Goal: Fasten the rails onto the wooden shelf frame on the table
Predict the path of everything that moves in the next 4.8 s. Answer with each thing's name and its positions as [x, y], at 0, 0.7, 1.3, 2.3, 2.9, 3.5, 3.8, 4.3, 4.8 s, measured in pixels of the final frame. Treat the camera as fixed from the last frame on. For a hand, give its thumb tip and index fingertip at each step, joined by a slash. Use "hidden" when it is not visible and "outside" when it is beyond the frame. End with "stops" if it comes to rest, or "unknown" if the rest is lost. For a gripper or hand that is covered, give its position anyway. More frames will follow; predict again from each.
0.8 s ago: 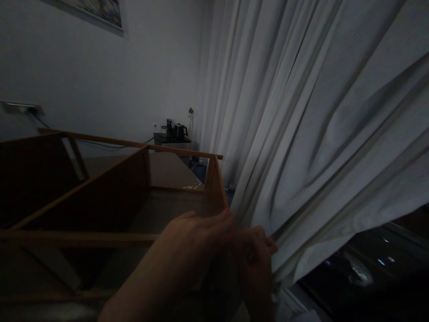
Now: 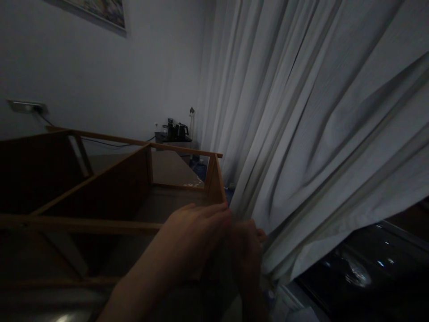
left hand: [221, 225]/[231, 218] [230, 228]/[232, 211] [260, 310]/[252, 311] [263, 312]/[254, 313] [228, 238]/[236, 211] [224, 230]/[234, 215] [218, 235]/[234, 219] [215, 235]/[233, 218] [217, 244]/[238, 217]
right hand: [231, 231]/[225, 237] [246, 259]/[267, 249] [270, 294]/[269, 295] [258, 311]/[258, 301] [249, 266]/[243, 264] [239, 252]/[238, 256] [243, 250]/[240, 256] [242, 250]/[238, 256] [225, 248]/[218, 249]

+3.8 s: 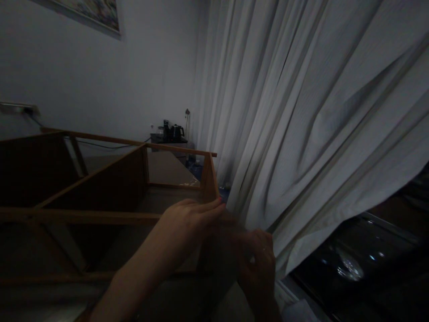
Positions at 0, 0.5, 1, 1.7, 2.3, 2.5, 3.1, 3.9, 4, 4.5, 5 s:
left hand: [212, 226]/[226, 211] [209, 226]/[226, 210] [210, 232]/[229, 208] [180, 238]/[196, 239] [176, 235]/[194, 235] [182, 227]/[200, 232] [216, 222]/[226, 207] [218, 225]/[217, 212] [223, 225]/[219, 212] [213, 227]/[224, 210] [223, 240]/[227, 211]
right hand: [234, 237]/[231, 243] [233, 237]/[229, 244] [218, 237]/[212, 239] [210, 234]/[203, 249] [216, 233]/[219, 247] [223, 233]/[223, 231] [222, 228]/[220, 204] [223, 230]/[225, 214] [224, 231]/[232, 216] [228, 231]/[231, 237] [220, 234]/[218, 237]

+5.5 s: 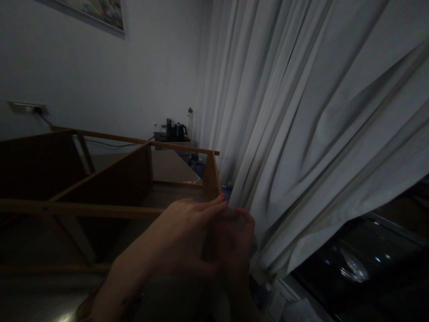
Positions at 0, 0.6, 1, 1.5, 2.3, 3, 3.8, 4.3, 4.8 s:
left hand: [217, 259]/[232, 207] [210, 226]/[230, 208] [213, 221]/[225, 203] [219, 218]/[223, 200] [221, 227]/[224, 207] [217, 236]/[225, 209] [209, 227]/[226, 207] [207, 226]/[226, 204] [212, 225]/[222, 192]
right hand: [219, 226]/[231, 211] [219, 225]/[225, 214] [215, 223]/[213, 223] [222, 221]/[234, 195] [232, 218]/[236, 224] [224, 226]/[223, 233] [218, 234]/[206, 227] [217, 230]/[212, 226] [216, 222]/[212, 223]

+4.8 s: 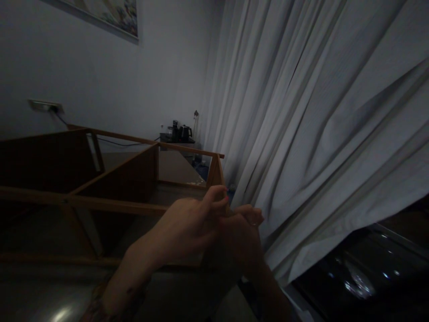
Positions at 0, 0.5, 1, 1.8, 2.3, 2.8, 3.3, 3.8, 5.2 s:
left hand: [217, 226]/[228, 195] [222, 232]/[225, 199] [218, 230]/[222, 202] [222, 228]/[231, 208] [223, 226]/[232, 208] [220, 227]/[233, 211] [220, 219]/[232, 211] [222, 219]/[233, 209] [220, 214]/[230, 205]
right hand: [221, 224]/[216, 225] [222, 223]/[213, 199] [224, 222]/[209, 205] [231, 219]/[232, 208] [236, 221]/[242, 228] [232, 228]/[235, 237] [224, 229]/[223, 224] [225, 231]/[222, 224] [229, 227]/[234, 218]

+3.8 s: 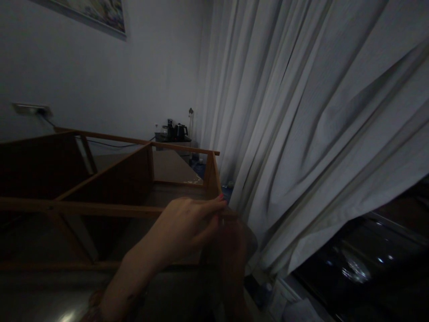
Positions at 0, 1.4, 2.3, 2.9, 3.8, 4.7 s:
right hand: [221, 228]/[219, 221] [224, 224]/[230, 215] [224, 224]/[237, 211] [223, 232]/[224, 226] [249, 232]/[250, 222] [233, 236]/[228, 227]

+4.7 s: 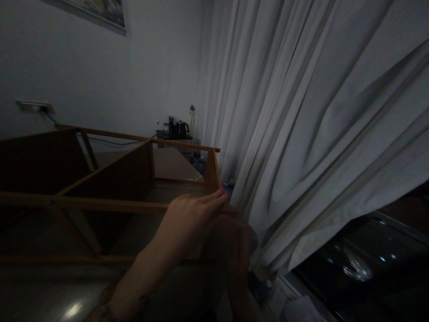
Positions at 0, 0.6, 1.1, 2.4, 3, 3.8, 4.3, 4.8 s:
left hand: [223, 215]/[227, 197] [224, 214]/[227, 199] [224, 215]/[228, 200] [225, 214]/[227, 201] [223, 216]/[226, 200] [205, 212]/[212, 186] outside [208, 286]/[209, 280]
right hand: [233, 233]/[228, 225] [232, 234]/[226, 226] [233, 238]/[226, 234] [232, 237]/[224, 235] [232, 237]/[226, 234] [233, 241]/[226, 241] [241, 249]/[237, 254] [240, 247]/[234, 250]

